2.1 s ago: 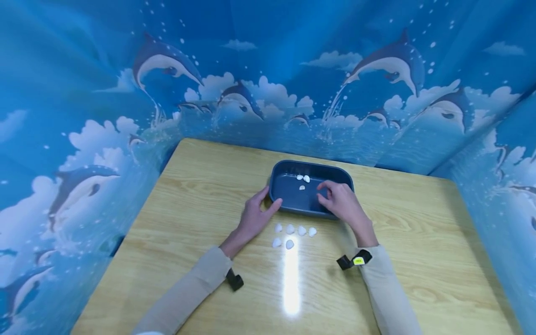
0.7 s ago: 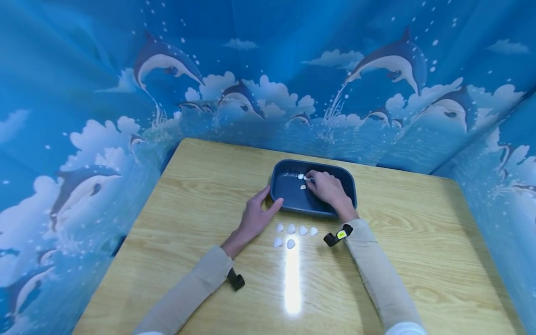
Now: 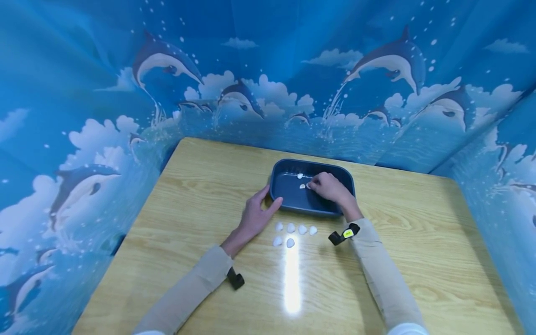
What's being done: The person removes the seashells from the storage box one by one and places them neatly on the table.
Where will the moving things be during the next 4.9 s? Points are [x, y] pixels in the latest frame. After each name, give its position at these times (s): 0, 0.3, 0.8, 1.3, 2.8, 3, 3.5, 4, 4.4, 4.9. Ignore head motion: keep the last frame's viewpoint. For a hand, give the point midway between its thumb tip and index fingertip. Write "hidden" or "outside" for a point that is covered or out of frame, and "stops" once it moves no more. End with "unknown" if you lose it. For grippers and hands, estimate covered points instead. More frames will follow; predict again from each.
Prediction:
large white seashell: [308, 185] [310, 188] [311, 192] [311, 194] [313, 196] [313, 196] [314, 202] [311, 213] [309, 223] [303, 238]
right hand: [308, 186] [316, 191] [312, 191] [311, 194] [313, 198] [315, 198] [315, 204] [312, 216] [310, 227] [305, 240]

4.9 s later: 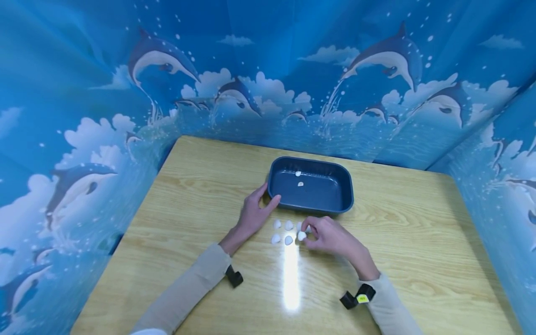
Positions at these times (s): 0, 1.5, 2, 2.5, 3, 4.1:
right hand: [303, 238] [308, 219] [310, 197] [303, 188] stops

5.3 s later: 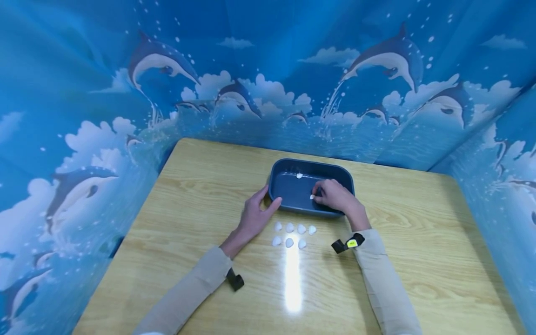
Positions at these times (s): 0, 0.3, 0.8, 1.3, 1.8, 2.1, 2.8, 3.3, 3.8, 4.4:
tiny cream seashell: [312, 196] [310, 196] [307, 194] [304, 194] [306, 193] [309, 192] [322, 209] [326, 231] stops
right hand: [312, 197] [310, 197] [307, 196] [304, 195] [306, 194] [310, 194] [324, 210] [329, 232] [327, 232] [323, 232]

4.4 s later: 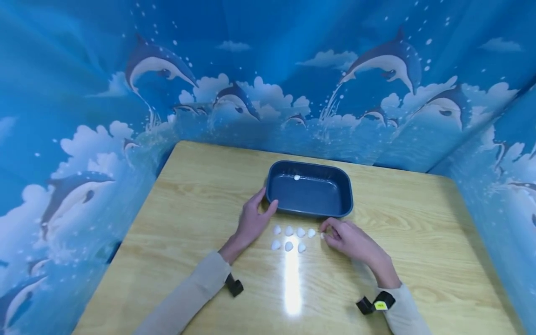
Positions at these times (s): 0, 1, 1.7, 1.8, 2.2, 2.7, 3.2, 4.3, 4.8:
small white seashell: [296, 177] [296, 177] [297, 178] [298, 178] [298, 178] [297, 180] [295, 184] [294, 189] [296, 190]
right hand: [322, 235] [307, 189] [295, 181] [295, 181] [294, 180] [293, 182] [293, 185] stops

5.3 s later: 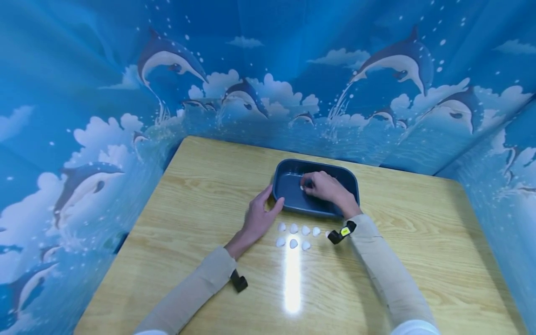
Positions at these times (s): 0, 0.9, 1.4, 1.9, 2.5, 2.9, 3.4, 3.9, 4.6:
small white seashell: [302, 189] [308, 192] [311, 194] [316, 192] [321, 197] [325, 202] [329, 209] [334, 219] [338, 233]
right hand: [301, 188] [306, 194] [309, 196] [316, 194] [320, 199] [325, 204] [329, 211] [334, 221] [339, 235]

